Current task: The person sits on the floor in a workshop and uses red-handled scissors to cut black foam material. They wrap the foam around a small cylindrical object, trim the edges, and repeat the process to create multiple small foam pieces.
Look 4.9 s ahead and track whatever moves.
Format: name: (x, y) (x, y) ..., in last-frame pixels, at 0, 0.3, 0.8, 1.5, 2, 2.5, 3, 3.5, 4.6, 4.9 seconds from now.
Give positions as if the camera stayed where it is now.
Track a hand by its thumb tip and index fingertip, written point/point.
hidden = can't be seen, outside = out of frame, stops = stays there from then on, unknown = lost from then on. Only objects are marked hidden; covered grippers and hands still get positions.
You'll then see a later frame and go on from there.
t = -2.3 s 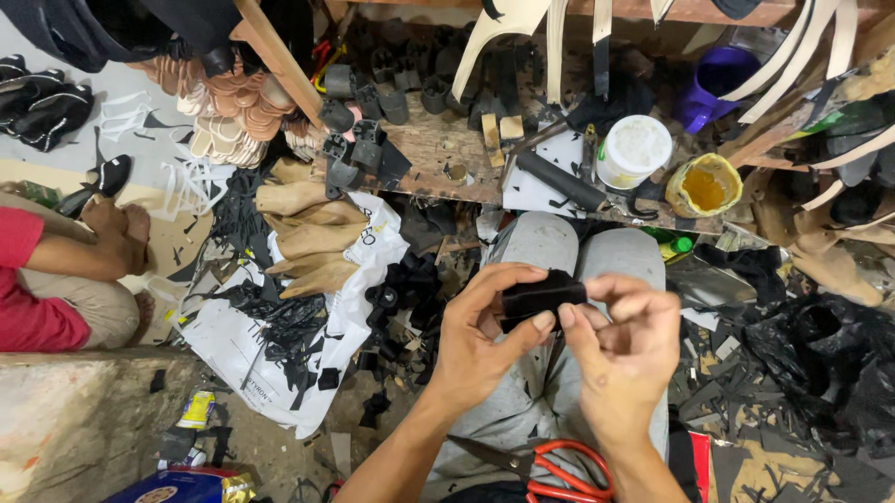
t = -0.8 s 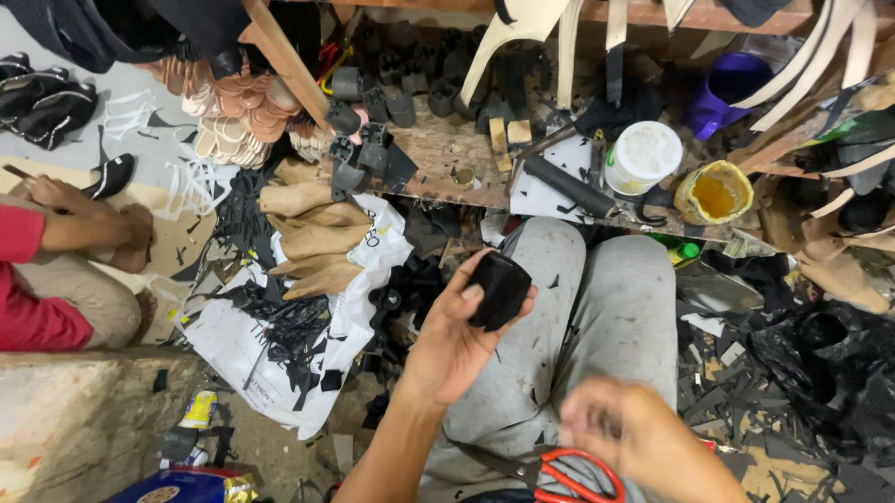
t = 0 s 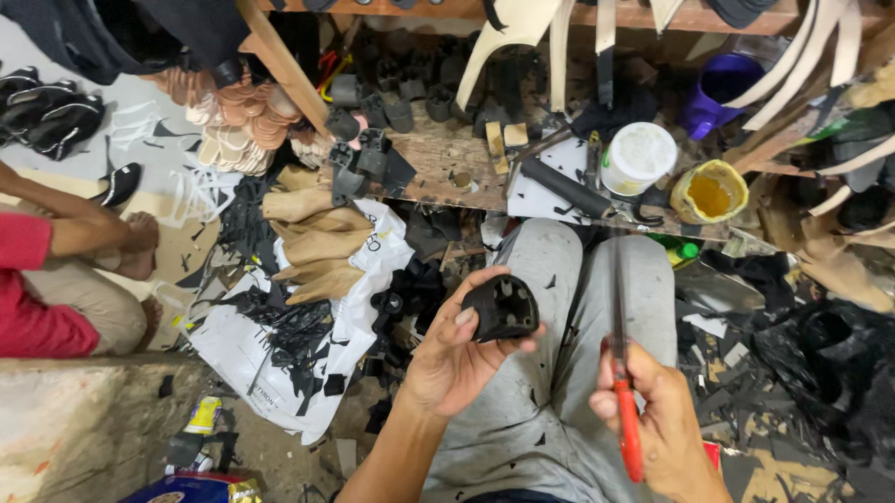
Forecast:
black foam-wrapped heel block: (501, 309) (482, 294) (480, 302) (463, 285) (549, 344) (541, 334) (465, 285) (495, 308) (549, 323) (549, 316)
red-handled scissors: (622, 370) (572, 362) (557, 371) (569, 393) (545, 476) (545, 476) (559, 470) (583, 372) (538, 465) (538, 465)
left hand: (471, 313)/(505, 271) (497, 315)/(468, 263) (508, 326)/(457, 278) (432, 292)/(449, 252) (550, 380)/(549, 305) (547, 366)/(533, 299) (477, 309)/(446, 252) (507, 337)/(489, 272) (552, 361)/(535, 292) (557, 351)/(538, 287)
right hand: (581, 390)/(608, 383) (548, 407)/(583, 337) (530, 406)/(562, 376) (561, 412)/(576, 402) (605, 327)/(566, 294) (597, 311)/(543, 289) (587, 490)/(574, 473) (556, 407)/(599, 352) (583, 297)/(543, 295) (581, 288)/(536, 288)

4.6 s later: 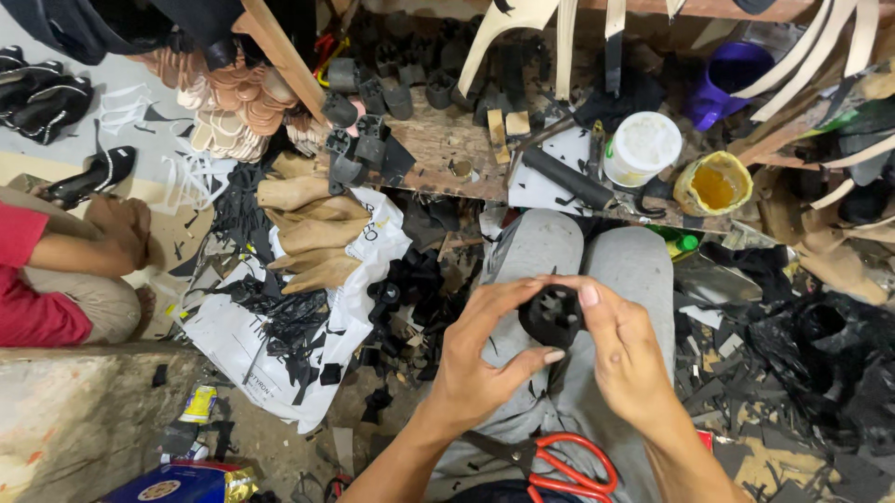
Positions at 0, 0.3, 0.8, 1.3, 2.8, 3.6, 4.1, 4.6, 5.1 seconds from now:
black foam-wrapped heel block: (551, 316) (551, 309) (539, 304) (537, 295) (540, 299) (562, 299) (555, 283) (565, 299) (564, 304)
left hand: (554, 354)/(538, 284) (558, 344)/(540, 280) (552, 336)/(531, 263) (547, 316)/(526, 269) (555, 321)/(530, 268) (558, 321)/(560, 269) (541, 282)/(553, 250) (525, 285)/(562, 268) (534, 297)/(563, 266)
right hand: (586, 289)/(544, 287) (584, 280)/(538, 280) (564, 278)/(526, 268) (573, 285)/(546, 258) (571, 282)/(540, 257) (558, 302)/(555, 260) (550, 326)/(576, 253) (582, 322)/(591, 294) (564, 346)/(590, 337)

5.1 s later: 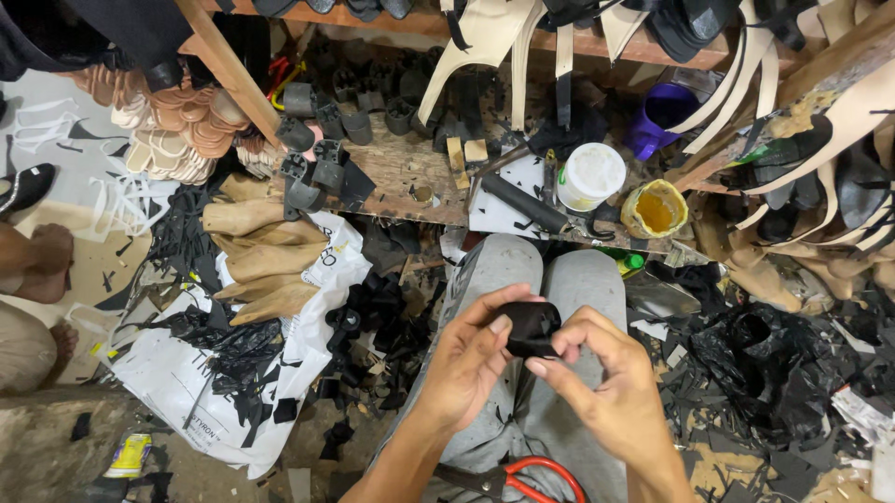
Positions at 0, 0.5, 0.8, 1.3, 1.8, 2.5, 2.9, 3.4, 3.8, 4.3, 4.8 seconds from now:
black foam-wrapped heel block: (529, 328) (514, 316) (529, 332) (484, 292) (482, 291) (537, 355) (527, 325) (492, 292) (494, 290) (475, 282) (471, 288)
red-handled scissors: (509, 482) (509, 482) (509, 482) (509, 482) (612, 419) (637, 343) (653, 316) (602, 351) (574, 346) (567, 357) (559, 364)
left hand: (501, 322)/(526, 291) (499, 313)/(510, 279) (496, 323)/(527, 297) (446, 291)/(480, 266) (440, 295)/(474, 272) (510, 340)/(541, 336) (509, 337)/(523, 300) (453, 302)/(485, 271) (460, 302)/(482, 267) (490, 308)/(449, 263) (493, 315)/(446, 274)
right hand: (530, 370)/(555, 360) (600, 364)/(591, 355) (541, 370)/(552, 358) (552, 460)/(557, 445) (584, 430)/(603, 425) (565, 385)/(595, 361) (569, 343)/(601, 331) (568, 379)/(599, 348) (541, 391)/(584, 327) (540, 393)/(576, 342) (539, 388)/(565, 379)

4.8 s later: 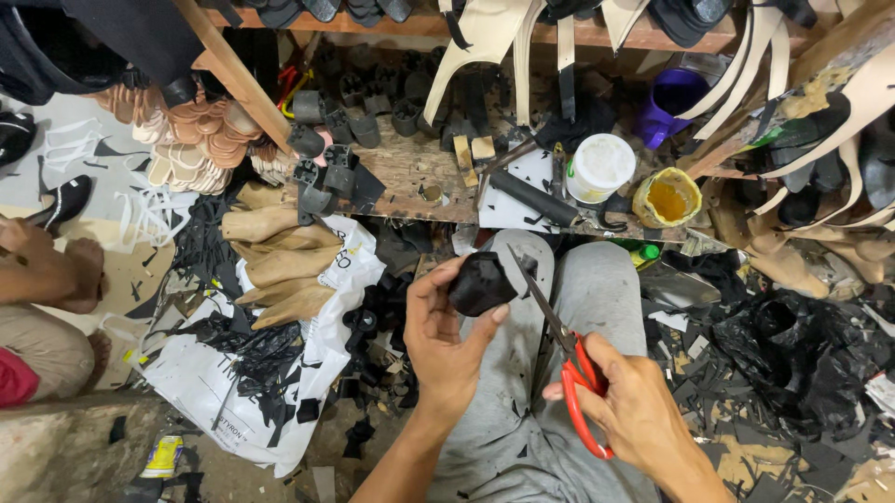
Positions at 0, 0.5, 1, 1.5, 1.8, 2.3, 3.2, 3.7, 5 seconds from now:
black foam-wrapped heel block: (481, 284) (488, 297) (483, 307) (432, 295) (514, 323) (533, 336) (529, 326) (533, 323) (546, 314)
red-handled scissors: (571, 356) (556, 353) (564, 346) (559, 449) (517, 478) stops
left hand: (504, 310)/(456, 271) (514, 324)/(472, 297) (483, 329)/(476, 272) (401, 324)/(427, 265) (510, 367)/(500, 290) (527, 368)/(528, 304) (546, 349)/(512, 320) (543, 344)/(517, 301) (538, 335)/(529, 304)
right hand: (554, 381)/(580, 372) (533, 395)/(570, 349) (541, 390)/(582, 333) (555, 469)/(550, 444) (570, 343)/(542, 308) (564, 308)/(517, 299) (558, 327)/(533, 287) (565, 320)/(539, 286) (577, 310)/(540, 290)

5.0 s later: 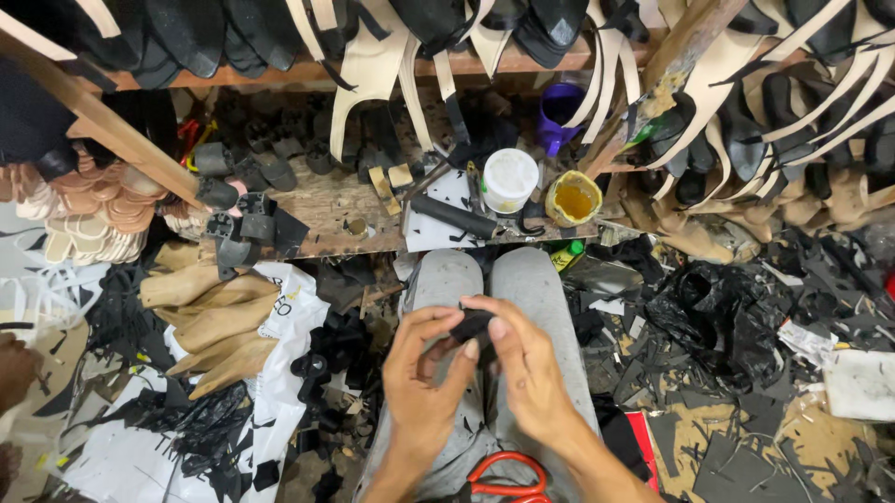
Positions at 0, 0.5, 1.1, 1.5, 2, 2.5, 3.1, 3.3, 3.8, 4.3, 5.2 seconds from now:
black foam sheet: (617, 436) (617, 436) hidden hidden hidden hidden hidden hidden hidden hidden (585, 448)
left hand: (471, 350)/(457, 322) (473, 341)/(456, 315) (470, 342)/(465, 311) (460, 331)/(468, 294) (454, 317)/(462, 307) (438, 311)/(479, 296) (306, 352)/(267, 338) (307, 348)/(289, 335) (361, 345)/(364, 337) (335, 293)/(336, 275) (502, 445)/(512, 437)
right hand: (498, 320)/(465, 306) (495, 316)/(468, 301) (500, 314)/(477, 292) (522, 307)/(478, 286) (490, 337)/(470, 294) (479, 330)/(462, 297) (514, 320)/(494, 302) (518, 321)/(501, 309) (571, 332)/(561, 323) (543, 319)/(535, 312) (648, 429)/(653, 431)

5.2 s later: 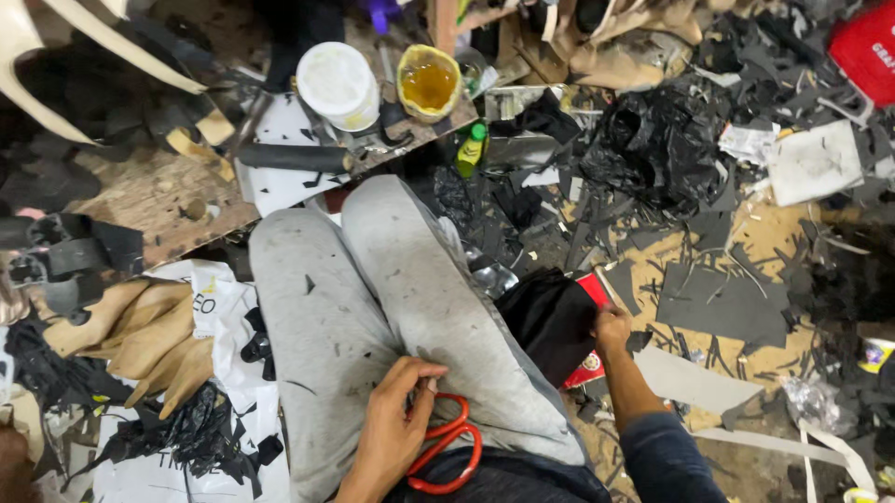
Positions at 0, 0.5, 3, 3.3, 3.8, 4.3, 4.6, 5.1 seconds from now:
black foam sheet: (548, 324) (549, 316) hidden (363, 233) (311, 330) (381, 291) (376, 296) (364, 299)
left hand: (432, 385)/(441, 374) (442, 382)/(448, 369) (518, 415)/(511, 330) (377, 333)/(378, 315) (202, 419)/(205, 386) (273, 318)/(286, 298) (281, 324)/(294, 301) (259, 302)/(283, 278)
right hand: (599, 291)/(604, 290) (582, 298)/(588, 293) unknown

